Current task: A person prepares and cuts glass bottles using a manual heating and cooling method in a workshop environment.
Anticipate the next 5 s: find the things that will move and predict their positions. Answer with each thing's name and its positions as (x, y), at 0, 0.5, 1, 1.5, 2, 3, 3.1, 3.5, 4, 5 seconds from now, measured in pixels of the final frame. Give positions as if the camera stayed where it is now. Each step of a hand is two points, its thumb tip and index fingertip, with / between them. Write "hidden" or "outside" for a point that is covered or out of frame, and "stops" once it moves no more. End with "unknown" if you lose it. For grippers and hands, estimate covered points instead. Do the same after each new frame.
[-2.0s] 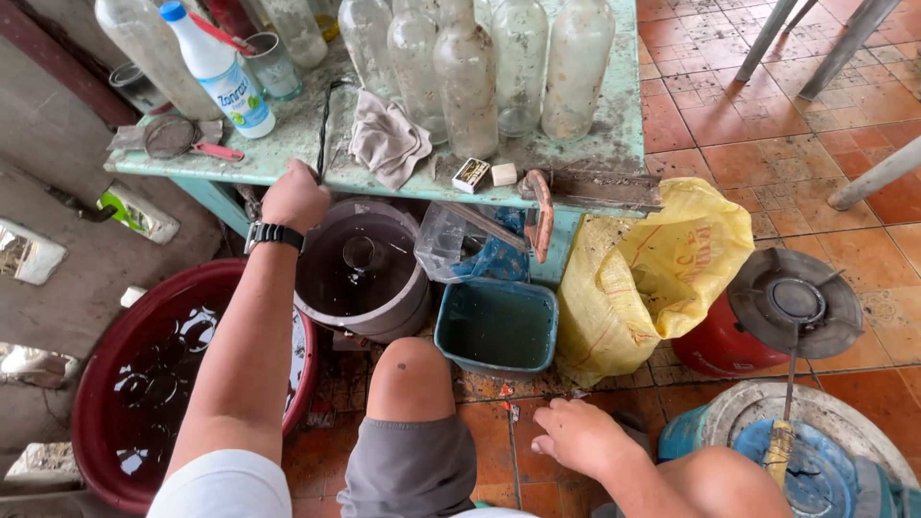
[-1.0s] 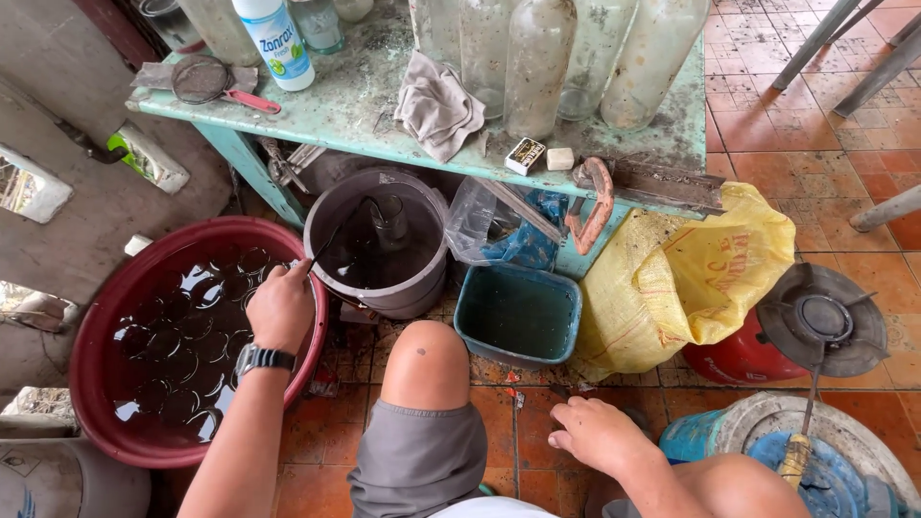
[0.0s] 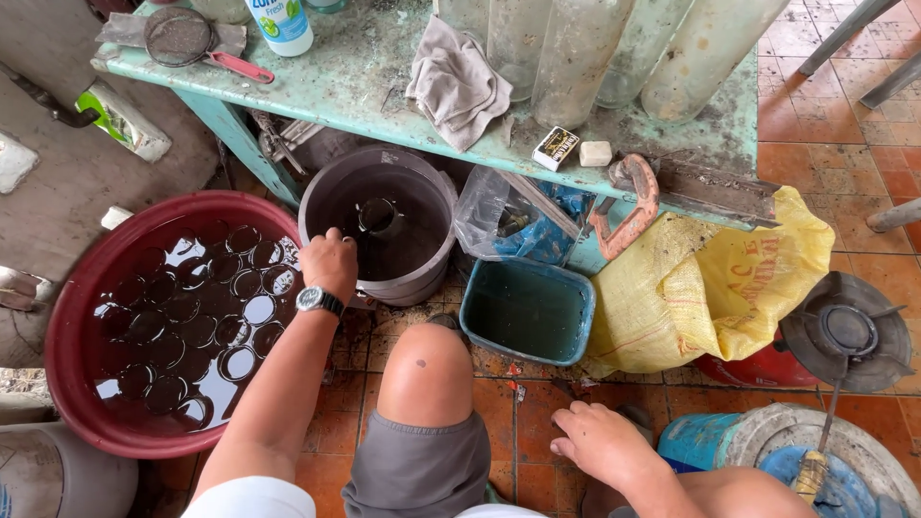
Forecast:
black wire hook: (354, 220) hidden hidden hidden hidden hidden (311, 266) (278, 127) (360, 37) (349, 62)
dirty clear glass bottle: (578, 55) (578, 55) (578, 55) (578, 55) (578, 55) (578, 55) (578, 55) (578, 55) (578, 55) (710, 39)
left hand: (340, 251)/(342, 261) (354, 234)/(361, 233) (367, 249)/(374, 242) (377, 244)/(381, 236) (360, 233)/(359, 225) (279, 278)/(286, 273) (285, 296)/(285, 299) (234, 243)/(235, 223) (340, 85)/(317, 65) outside

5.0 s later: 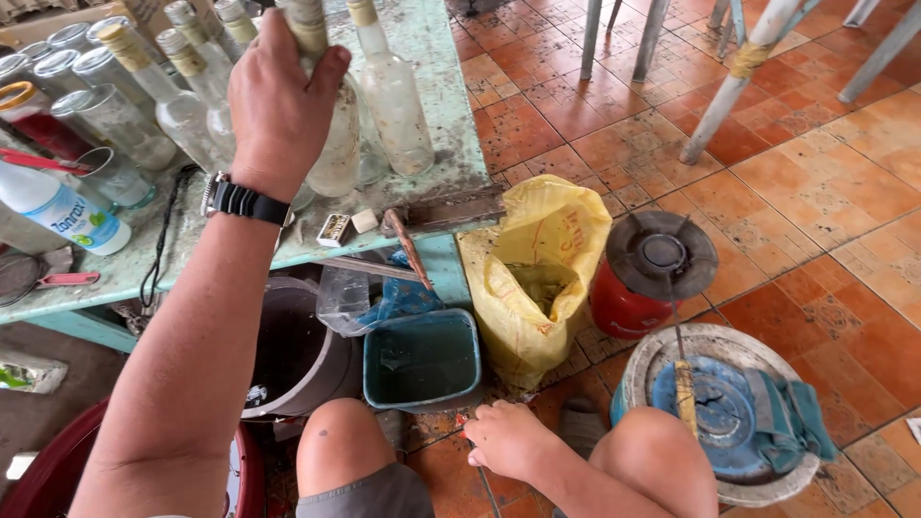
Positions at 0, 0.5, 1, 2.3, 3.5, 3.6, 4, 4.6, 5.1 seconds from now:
dirty clear glass bottle: (331, 132) (512, 129) (468, 189) stops
gray cloth rag: (247, 217) (247, 217) (247, 217) (234, 215) (530, 361) (528, 336) (502, 332) (485, 359) (449, 367)
left hand: (338, 49)/(294, 53) (563, 126)/(540, 103) (550, 166)/(555, 167) (204, 220)/(207, 219) (511, 357)/(520, 325) (502, 352)/(505, 324) (487, 360)/(485, 358) (484, 349)/(492, 334) (429, 315)/(472, 314)
right hand: (473, 459)/(478, 438) (471, 454)/(479, 441) (474, 456)/(484, 441) (457, 398)/(454, 377) (522, 317)/(501, 321) (532, 307)/(505, 311) (511, 319)/(506, 313) (510, 343)/(473, 373) (482, 335)/(477, 312)

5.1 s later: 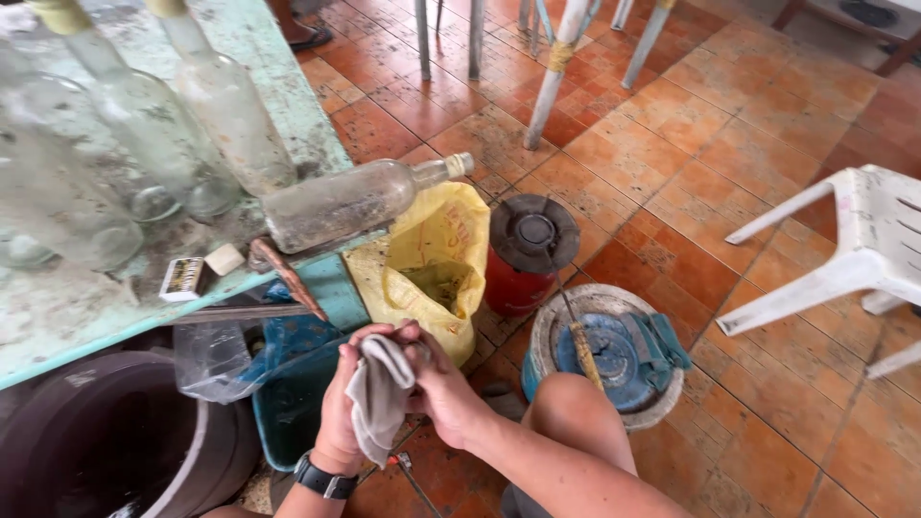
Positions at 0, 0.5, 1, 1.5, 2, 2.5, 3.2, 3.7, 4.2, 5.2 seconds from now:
gray cloth rag: (378, 394) (394, 394) (391, 352) (408, 391) (424, 429) (383, 441) (346, 430) (46, 279) (7, 326) (7, 326)
left hand: (345, 344)/(391, 330) (325, 342)/(384, 344) (357, 342)/(363, 320) (414, 375)/(411, 362) (423, 393)/(404, 409) (394, 375)/(413, 370) (348, 374)/(362, 380) (74, 306)/outside (412, 370)/(408, 372) (421, 387)/(408, 327)
right hand: (410, 349)/(392, 327) (414, 343)/(401, 342) (448, 318)/(441, 316) (404, 364)/(408, 395) (399, 357)/(384, 368) (390, 372)/(384, 381) (393, 381)/(416, 400) (389, 401)/(407, 406) (386, 398)/(371, 343) (412, 333)/(391, 346)

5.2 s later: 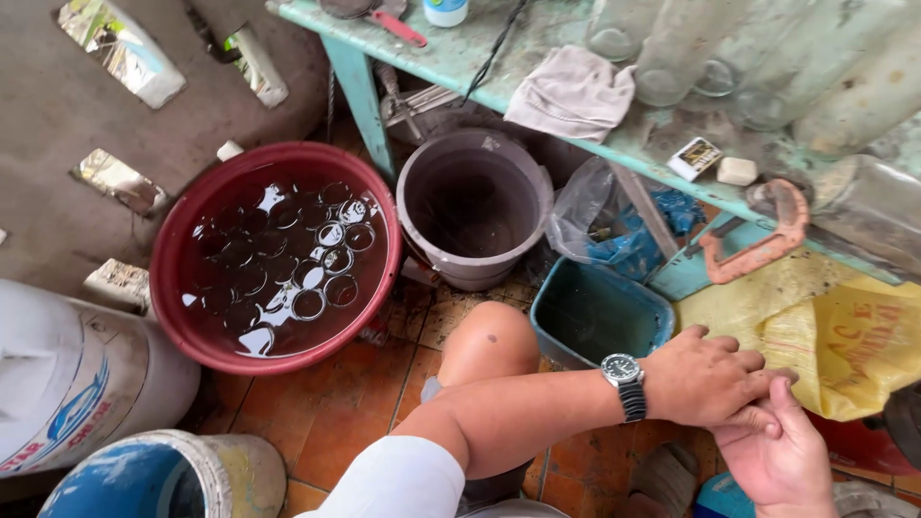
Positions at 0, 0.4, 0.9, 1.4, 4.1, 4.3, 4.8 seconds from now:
left hand: (772, 431)/(792, 371) (745, 390)/(741, 386) (744, 379)/(729, 384) (732, 381)/(712, 387) (690, 371)/(677, 366) (688, 363)/(677, 371) (772, 417)/(760, 417)

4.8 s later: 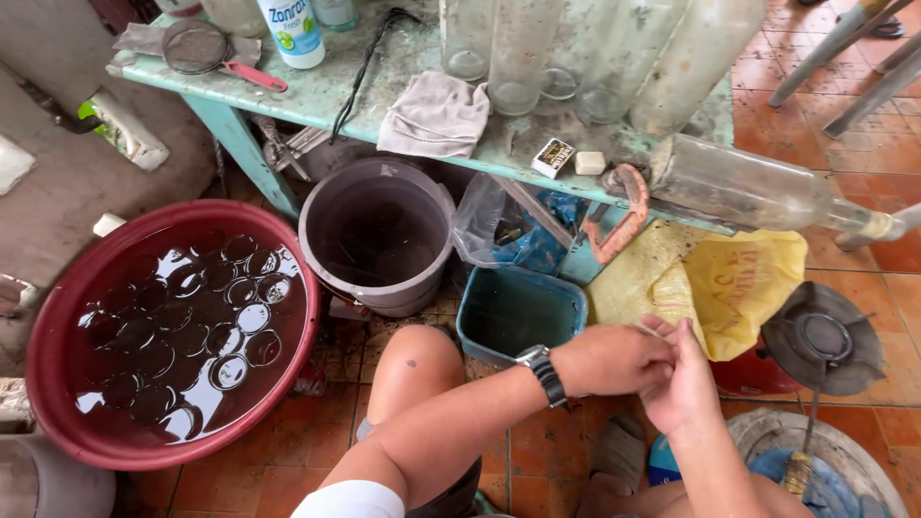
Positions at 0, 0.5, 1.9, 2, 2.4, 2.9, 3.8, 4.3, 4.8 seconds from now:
left hand: (662, 368)/(655, 370) (675, 353)/(669, 359) (677, 345)/(676, 364) (673, 342)/(673, 359) (670, 339)/(665, 358) (675, 341)/(668, 355) (417, 315)/(433, 305) (348, 330)/(351, 326) (356, 313)/(355, 300)
right hand: (686, 320)/(650, 322) (675, 325)/(640, 325) (680, 318)/(625, 328) (678, 318)/(624, 327) (678, 319)/(626, 326) (687, 321)/(636, 327) (702, 411)/(698, 395) (635, 414)/(632, 388) (626, 427)/(625, 405)

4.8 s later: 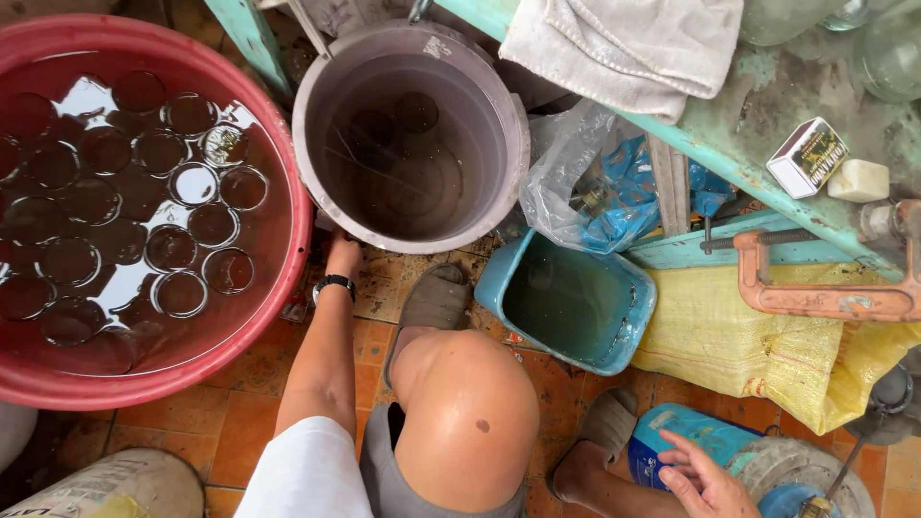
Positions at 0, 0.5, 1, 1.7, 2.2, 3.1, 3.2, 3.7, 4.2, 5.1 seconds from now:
black wire hook: (419, 9) (419, 9) (419, 9) (419, 9) hidden hidden hidden hidden hidden outside
orange and white wrapper: hidden hidden (338, 287) (824, 486) outside hidden hidden hidden hidden hidden
left hand: (351, 244)/(349, 222) (368, 229)/(367, 222) (346, 316)/(355, 300) outside/(794, 493) outside (347, 399)/(358, 363) (285, 415)/(299, 381) (310, 463)/(312, 451) (333, 459)/(334, 450) outside
right hand: (666, 467)/(662, 431) (665, 474)/(660, 436) (649, 495)/(641, 453) outside/(625, 493) outside/(638, 504) (632, 485)/(624, 454) (629, 485)/(620, 451) (610, 462)/(602, 437) (606, 467)/(605, 431) (622, 473)/(617, 445)

